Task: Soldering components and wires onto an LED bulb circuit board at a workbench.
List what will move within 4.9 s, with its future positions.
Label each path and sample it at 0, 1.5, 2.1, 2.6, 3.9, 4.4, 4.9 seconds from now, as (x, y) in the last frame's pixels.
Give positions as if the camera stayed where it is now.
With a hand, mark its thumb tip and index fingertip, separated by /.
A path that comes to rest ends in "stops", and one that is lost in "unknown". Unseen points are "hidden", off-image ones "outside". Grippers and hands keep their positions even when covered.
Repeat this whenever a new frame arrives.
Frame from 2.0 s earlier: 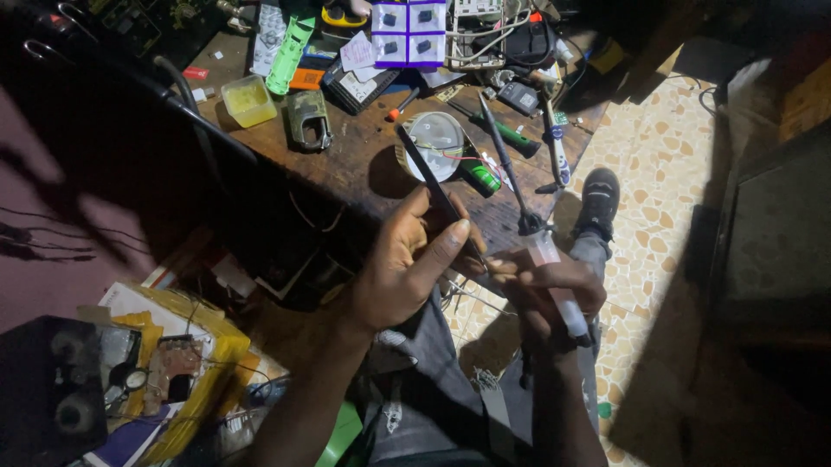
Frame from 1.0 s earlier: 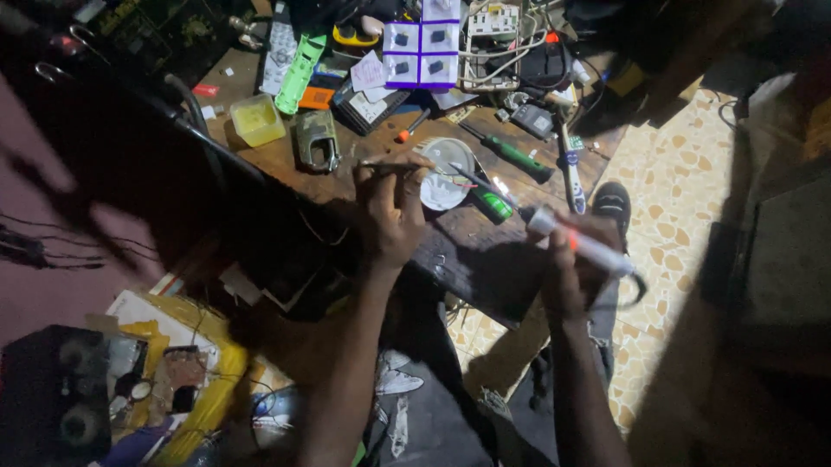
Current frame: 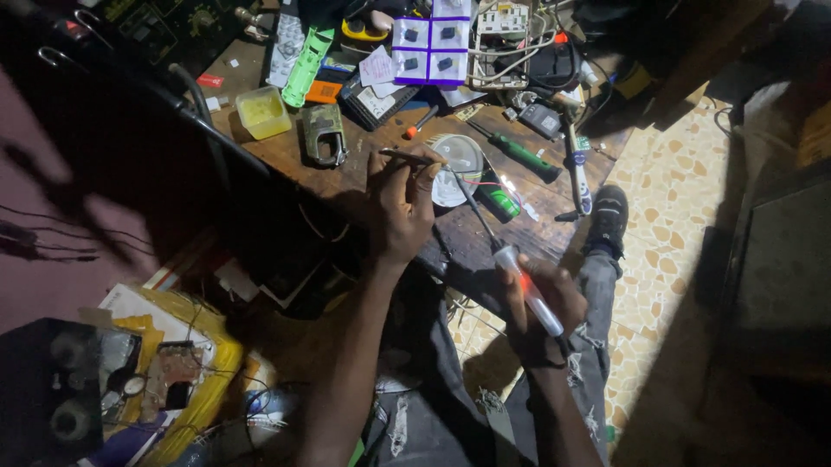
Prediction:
soldering iron with pale handle: (504, 256) (505, 256) (504, 256) (507, 260) (546, 285) (581, 288) (607, 297)
dark metal tweezers: (413, 157) (413, 156) (414, 155) (313, 131) (382, 143) (396, 168) hidden
white LED bulb housing: (452, 170) (452, 170) (452, 170) (452, 170) (452, 170) (452, 170) (451, 153)
left hand: (439, 162)/(442, 164) (439, 165)/(444, 165) (439, 163)/(445, 166) (354, 142)/(351, 133) (389, 149)/(378, 168) (434, 199)/(405, 120) (429, 186)/(460, 144)
right hand: (506, 266)/(522, 253) (502, 264)/(514, 252) (506, 265)/(522, 251) (507, 268)/(526, 258) (559, 307)/(565, 295) (609, 315)/(607, 295) (635, 328)/(629, 305)

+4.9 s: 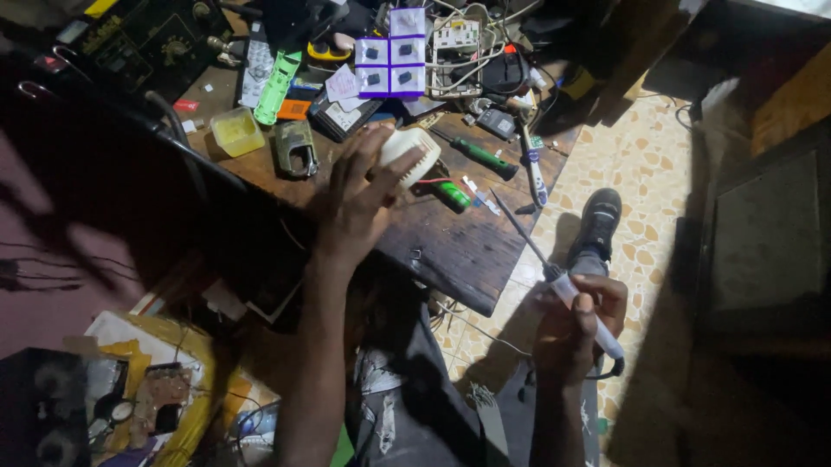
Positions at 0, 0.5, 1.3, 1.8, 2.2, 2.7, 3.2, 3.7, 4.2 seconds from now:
soldering iron with pale handle: (557, 278) (568, 283) (523, 264) (505, 276) (507, 283) stops
white LED bulb housing: (409, 157) (407, 164) (395, 177) (398, 173) (406, 177) (407, 150) (420, 180) (389, 167) (386, 157)
green cylindrical battery: (451, 193) (445, 192) (452, 204) (453, 205) (453, 205) (447, 201) (449, 207) (424, 188) (409, 201)
left hand: (395, 190)/(416, 149) (400, 201)/(399, 132) (406, 215)/(375, 144) (400, 207)/(373, 161) (407, 197)/(395, 175) (387, 157)/(370, 151) (380, 186)/(384, 179) (361, 200)/(359, 187) (371, 175)/(369, 201)
right hand: (582, 303)/(577, 284) (600, 298)/(592, 290) (520, 296)/(523, 273) (478, 299)/(479, 295) (481, 307)/(481, 300) stops

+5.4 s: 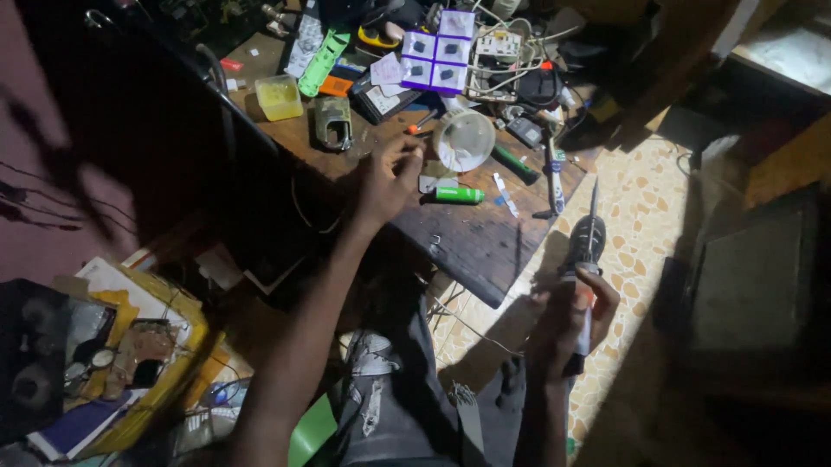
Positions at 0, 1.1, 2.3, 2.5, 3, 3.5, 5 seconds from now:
soldering iron with pale handle: (587, 267) (587, 281) (704, 23) (648, 21) stops
white LED circuit board: (434, 180) (438, 190) (461, 169) (456, 169) (455, 169) (458, 159) (468, 158)
left hand: (419, 152)/(424, 157) (432, 175)/(426, 161) (483, 161)/(480, 148) (478, 162)/(468, 148) (468, 147)/(470, 145) (464, 147)/(459, 152) (456, 159)/(468, 150)
right hand: (582, 303)/(584, 276) (581, 309)/(576, 291) (681, 11)/outside (641, 25)/(656, 2) (567, 76)/(604, 57) (478, 157)/(480, 147) (473, 143)/(473, 144)

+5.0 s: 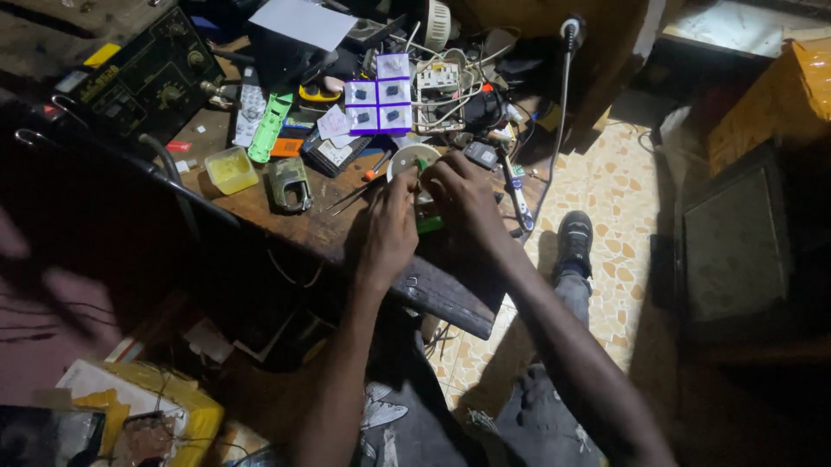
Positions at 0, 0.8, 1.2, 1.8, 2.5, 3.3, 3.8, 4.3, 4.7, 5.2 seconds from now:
white LED circuit board: (422, 197) (421, 197) (422, 200) (437, 194) hidden hidden hidden (448, 174) (426, 172) (428, 169)
left hand: (408, 202)/(418, 191) (412, 196)/(417, 194) (423, 198)/(407, 195) (430, 189)/(438, 179) (452, 183)/(461, 171) unknown
right hand: (424, 182)/(423, 183) (424, 191)/(431, 188) (430, 196)/(431, 193) (441, 192)/(444, 189) (479, 215)/(501, 182) (437, 161)/(434, 146) (477, 163)/(481, 146) (463, 168)/(459, 150) (425, 163)/(431, 153) (430, 164)/(433, 155)

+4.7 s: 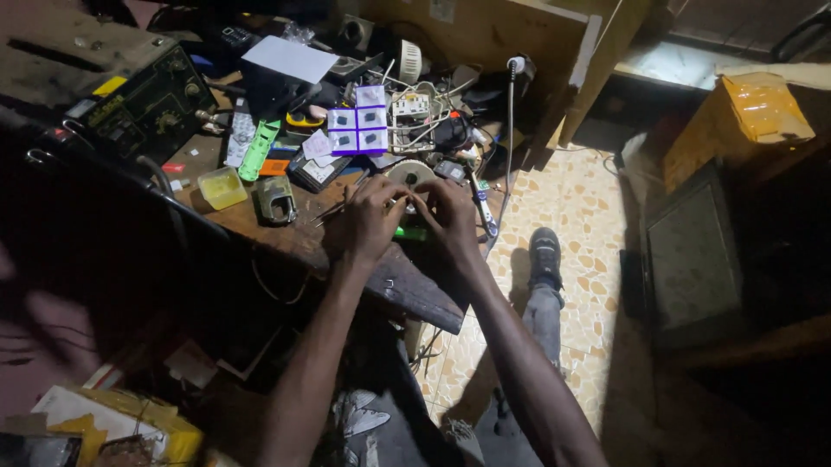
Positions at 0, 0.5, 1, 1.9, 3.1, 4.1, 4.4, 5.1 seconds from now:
right hand: (409, 199)/(414, 190) (415, 200)/(417, 192) (408, 204)/(416, 198) (424, 202)/(423, 187) (400, 209)/(408, 198) (424, 198)/(416, 196) (430, 207)/(410, 195) (419, 219)/(417, 189)

